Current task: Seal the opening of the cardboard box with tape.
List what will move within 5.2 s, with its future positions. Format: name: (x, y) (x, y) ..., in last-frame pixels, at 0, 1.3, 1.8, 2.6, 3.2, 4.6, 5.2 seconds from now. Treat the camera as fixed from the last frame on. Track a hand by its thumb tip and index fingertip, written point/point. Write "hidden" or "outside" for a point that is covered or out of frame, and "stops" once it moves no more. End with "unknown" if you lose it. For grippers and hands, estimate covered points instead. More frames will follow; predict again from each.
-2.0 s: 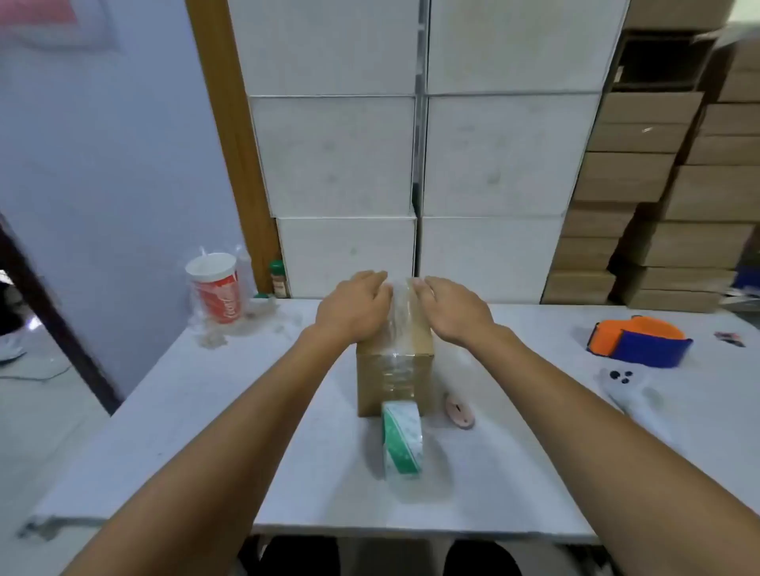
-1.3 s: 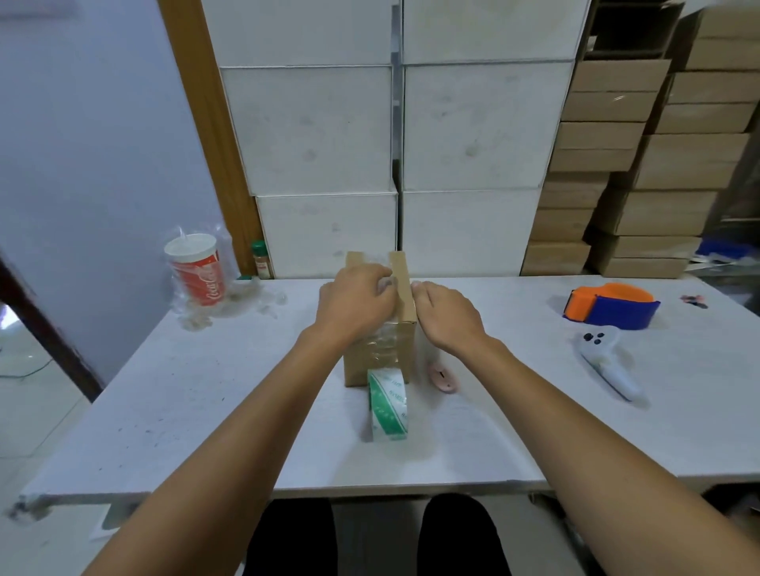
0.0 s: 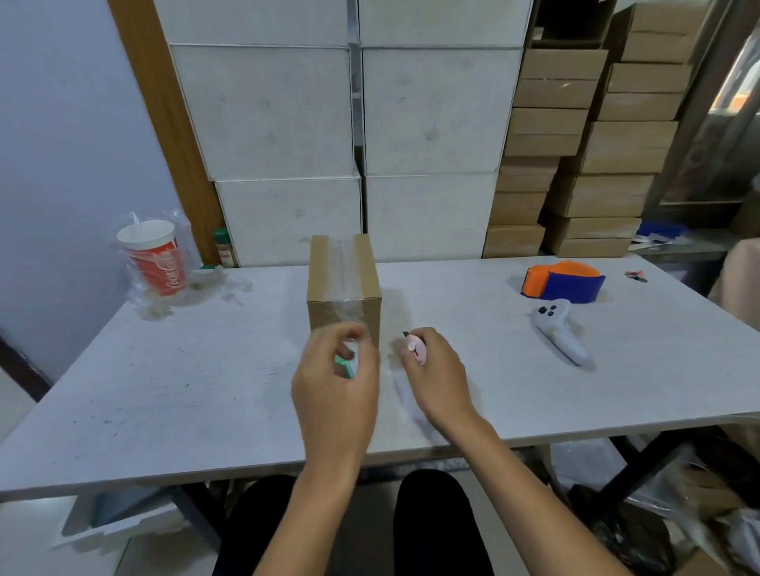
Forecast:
roll of clear tape with green and white core: (346, 362) (363, 386) (365, 385) (365, 385) (367, 384) (363, 381) (325, 385)
small pink box cutter: (416, 348) (373, 311) (358, 313) (345, 309) (343, 311) hidden (394, 348)
left hand: (363, 340)/(368, 331) (341, 320)/(356, 319) (340, 320)/(356, 321) (341, 321)/(354, 322) (342, 320)/(356, 327) (334, 322)/(349, 325) (301, 341)/(281, 317)
right hand: (407, 346)/(407, 343) (364, 310)/(357, 311) (347, 313)/(345, 310) (341, 311)/(343, 313) (342, 314)/(342, 315) (376, 324)/(375, 323) (388, 347)/(390, 350)

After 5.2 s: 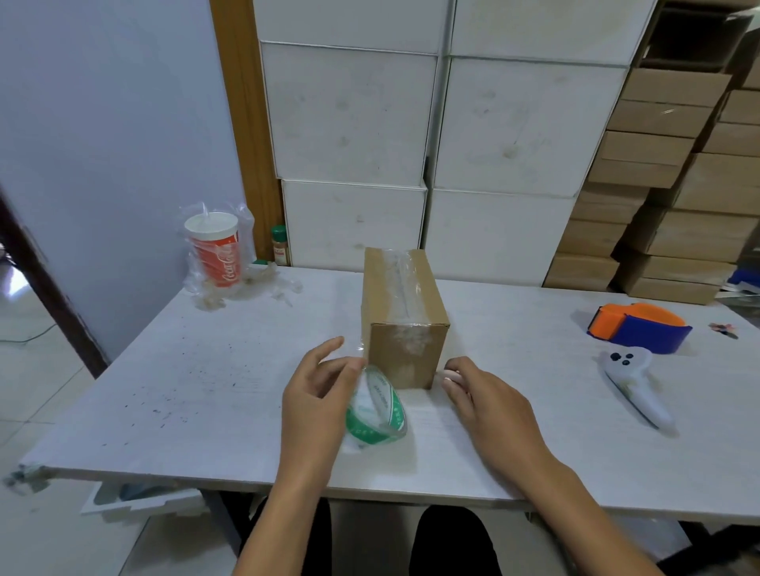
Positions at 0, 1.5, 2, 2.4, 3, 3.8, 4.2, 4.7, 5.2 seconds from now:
roll of clear tape with green and white core: (376, 410) (344, 424) (344, 424) (344, 424) (344, 424) (344, 424) (335, 417) (360, 396) (417, 396)
small pink box cutter: (452, 379) hidden hidden hidden hidden (477, 390) stops
left hand: (357, 360)/(339, 331) (408, 338)/(408, 314) (401, 334)/(401, 318) (400, 333)/(405, 315) (387, 330)/(391, 312) (285, 416)/(317, 394) (294, 404)/(302, 403) (336, 365)/(342, 364) (409, 364)/(412, 331)
right hand: (446, 377)/(447, 380) (422, 340)/(419, 305) (421, 330)/(416, 308) (423, 332)/(416, 312) (425, 330)/(421, 313) (392, 369)/(383, 353) (303, 426)/(317, 374) (336, 411)/(355, 348) (404, 415)/(415, 356)

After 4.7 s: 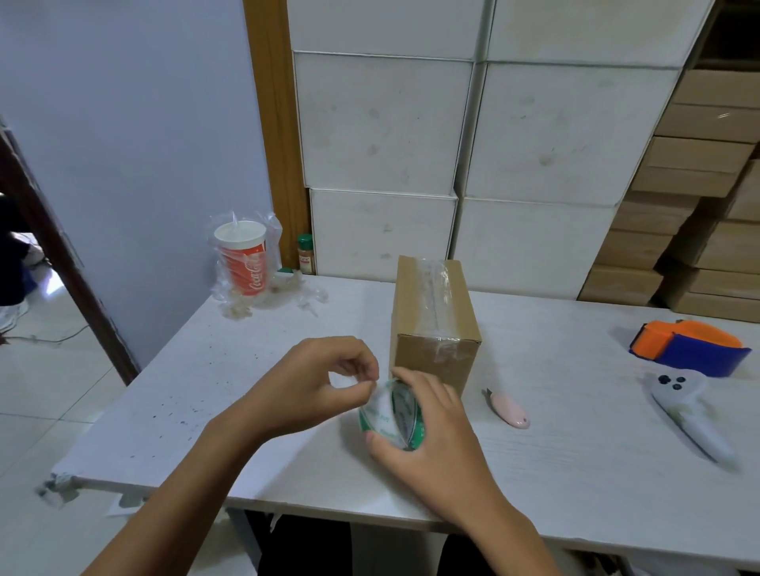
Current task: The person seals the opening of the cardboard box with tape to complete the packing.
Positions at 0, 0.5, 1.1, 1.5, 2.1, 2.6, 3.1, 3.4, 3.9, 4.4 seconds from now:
roll of clear tape with green and white core: (391, 416) (451, 418) (462, 437) (457, 441) (455, 442) (460, 443) (460, 430) (456, 434) (428, 437) (430, 439)
left hand: (367, 383)/(374, 382) (444, 384)/(449, 351) (448, 382)/(454, 373) (448, 385)/(459, 367) (448, 387)/(459, 382) (457, 394)/(466, 383) (440, 399)/(449, 357) (418, 393)/(434, 379) (392, 427)/(409, 424) (394, 432)/(409, 419)
right hand: (368, 434)/(386, 366) (439, 439)/(450, 376) (476, 384)/(463, 392) (471, 384)/(458, 394) (469, 389)/(458, 385) (472, 396)/(463, 388) (438, 456)/(464, 391) (432, 471)/(460, 399) (395, 469)/(421, 406) (398, 466)/(423, 396)

